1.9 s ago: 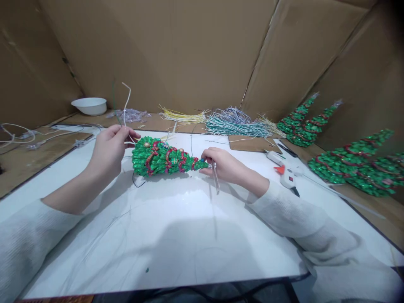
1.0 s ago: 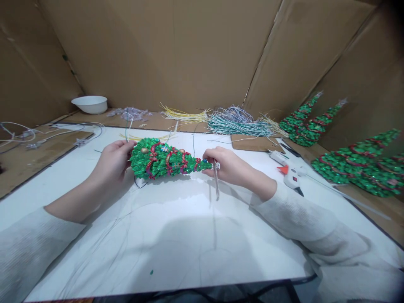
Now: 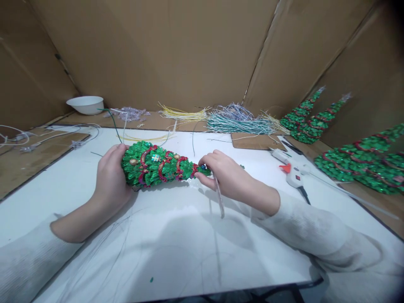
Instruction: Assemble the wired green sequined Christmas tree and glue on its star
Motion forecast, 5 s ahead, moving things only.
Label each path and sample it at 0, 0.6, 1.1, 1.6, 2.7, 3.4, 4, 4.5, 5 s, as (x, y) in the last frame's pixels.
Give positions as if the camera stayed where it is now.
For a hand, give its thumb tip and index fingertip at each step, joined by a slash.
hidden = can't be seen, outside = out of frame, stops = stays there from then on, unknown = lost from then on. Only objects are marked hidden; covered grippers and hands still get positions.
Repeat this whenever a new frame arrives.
green sequined Christmas tree: (155, 165) (155, 165) (157, 163) (156, 165) (162, 167) (141, 159) (142, 162) (145, 165) (149, 163)
clear plastic strip of red decorations: (219, 196) (222, 192) (220, 182) (221, 169) (229, 165) (229, 168) (227, 170) (227, 170) (223, 173)
left hand: (129, 147)/(129, 154) (128, 152)/(128, 155) (123, 144)/(123, 145) (123, 145)/(123, 145) (149, 160)/(156, 159) (175, 177)/(182, 174) (181, 178)/(190, 174) (188, 184)/(197, 180) (191, 184)/(199, 181)
right hand: (196, 175)/(200, 171) (194, 179)/(199, 168) (197, 176)/(202, 173) (196, 179)/(207, 174) (192, 180)/(207, 176) (189, 185)/(202, 179) (190, 189)/(201, 182) (189, 188)/(202, 182) (189, 190)/(200, 184)

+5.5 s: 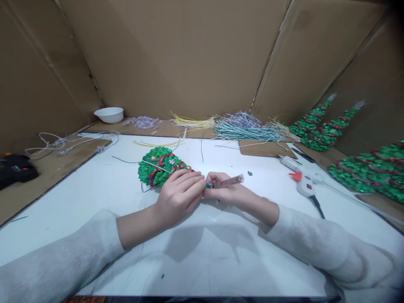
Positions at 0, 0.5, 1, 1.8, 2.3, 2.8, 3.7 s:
green sequined Christmas tree: (163, 167) (164, 166) (171, 170) (166, 168) (166, 168) (168, 166) (195, 140)
clear plastic strip of red decorations: (231, 181) (232, 178) (231, 176) (236, 171) (234, 169) (232, 165) (261, 62)
left hand: (203, 189)/(210, 185) (199, 185)/(206, 182) (155, 151)/(160, 143) (83, 129)/(72, 116) (93, 136)/(90, 130) unknown
right hand: (199, 194)/(209, 189) (199, 190)/(210, 185) (198, 191)/(204, 185) (203, 182)/(213, 186) (203, 183)/(212, 183) (204, 175)/(211, 178) (241, 74)/(242, 111)

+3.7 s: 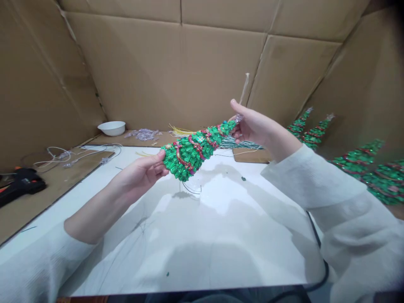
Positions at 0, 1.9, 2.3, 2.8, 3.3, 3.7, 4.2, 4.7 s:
green sequined Christmas tree: (194, 151) (192, 165) (220, 163) (221, 163) (220, 165) (218, 167) (218, 168) (219, 171)
clear plastic strip of red decorations: (244, 90) (278, 139) (305, 139) (286, 143) (272, 150) (261, 153) (256, 156) (250, 155)
right hand: (229, 98)/(232, 126) (235, 123)/(227, 132) (253, 114)/(246, 128) (245, 120)/(241, 133) (236, 126)/(235, 139) (232, 130)/(231, 140) (228, 135)/(229, 145) (227, 134)/(228, 144)

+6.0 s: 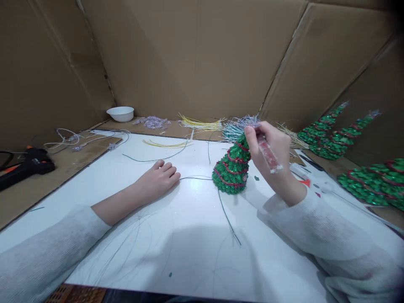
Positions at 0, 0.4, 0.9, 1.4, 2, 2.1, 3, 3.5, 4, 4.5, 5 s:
clear plastic strip of red decorations: (269, 155) (271, 155) (269, 154) (273, 154) (274, 155) (276, 155) hidden (264, 136) (254, 145) (230, 143) hidden
green and white LED wire: (169, 157) (169, 157) (169, 157) (169, 157) (169, 157) (169, 157) (169, 157) (160, 154) (170, 123) (139, 60) (208, 64)
left hand: (177, 178)/(172, 180) (175, 175)/(174, 181) (176, 172)/(175, 176) (178, 172)/(180, 176) (181, 177)/(181, 182) (182, 180)/(182, 185) (180, 147)/(176, 153) (185, 145)/(183, 147) (173, 115)/(172, 114) (132, 46)/(133, 47) (138, 10)/(150, 13)
right hand: (248, 127)/(252, 141) (247, 127)/(249, 140) (247, 127)/(249, 139) (247, 127)/(248, 139) (248, 127)/(249, 140) (250, 127)/(249, 139) (362, 40)/(335, 68) (257, 142)/(260, 141) (252, 142)/(254, 140) unknown

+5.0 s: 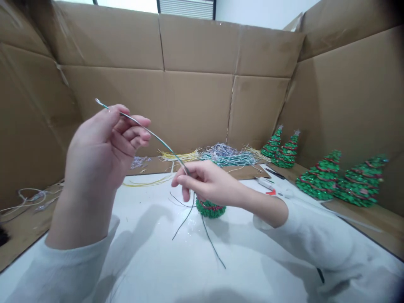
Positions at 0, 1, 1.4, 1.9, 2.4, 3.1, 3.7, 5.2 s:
green sequined Christmas tree: (211, 208) (211, 208) (211, 208) (211, 208) (211, 208) (211, 208) (211, 208) (219, 189)
green and white LED wire: (162, 141) (183, 182) (188, 183) (187, 177) (188, 190) (213, 181) (213, 181) (193, 233)
left hand: (117, 113)/(125, 115) (135, 190)/(137, 190) (140, 193)/(140, 192) (143, 198)/(144, 196) (169, 209)/(168, 213) (205, 186)/(207, 187) (212, 183)/(209, 188) (206, 172)/(204, 172)
right hand: (178, 180)/(176, 184) (223, 187)/(228, 196) (231, 187)/(230, 193) (228, 175)/(232, 182) (216, 186)/(217, 193) (214, 186)/(213, 186) (213, 187)/(212, 186) (214, 184)/(217, 171)

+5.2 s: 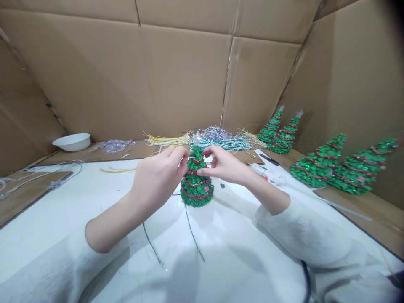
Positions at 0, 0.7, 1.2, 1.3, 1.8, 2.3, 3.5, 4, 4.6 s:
green and white LED wire: (150, 240) (154, 234) (145, 232) (145, 232) (142, 221) (146, 219) hidden (184, 145) (147, 212)
left hand: (185, 159)/(184, 158) (189, 155)/(187, 157) (184, 156)/(191, 149) (187, 158)/(192, 152) (182, 160)/(180, 158) (187, 164)/(187, 156) unknown
right hand: (196, 173)/(202, 158) (196, 173)/(199, 161) (193, 180)/(197, 162) (192, 182)/(195, 162) (192, 183)/(195, 160) (192, 182)/(195, 162) stops

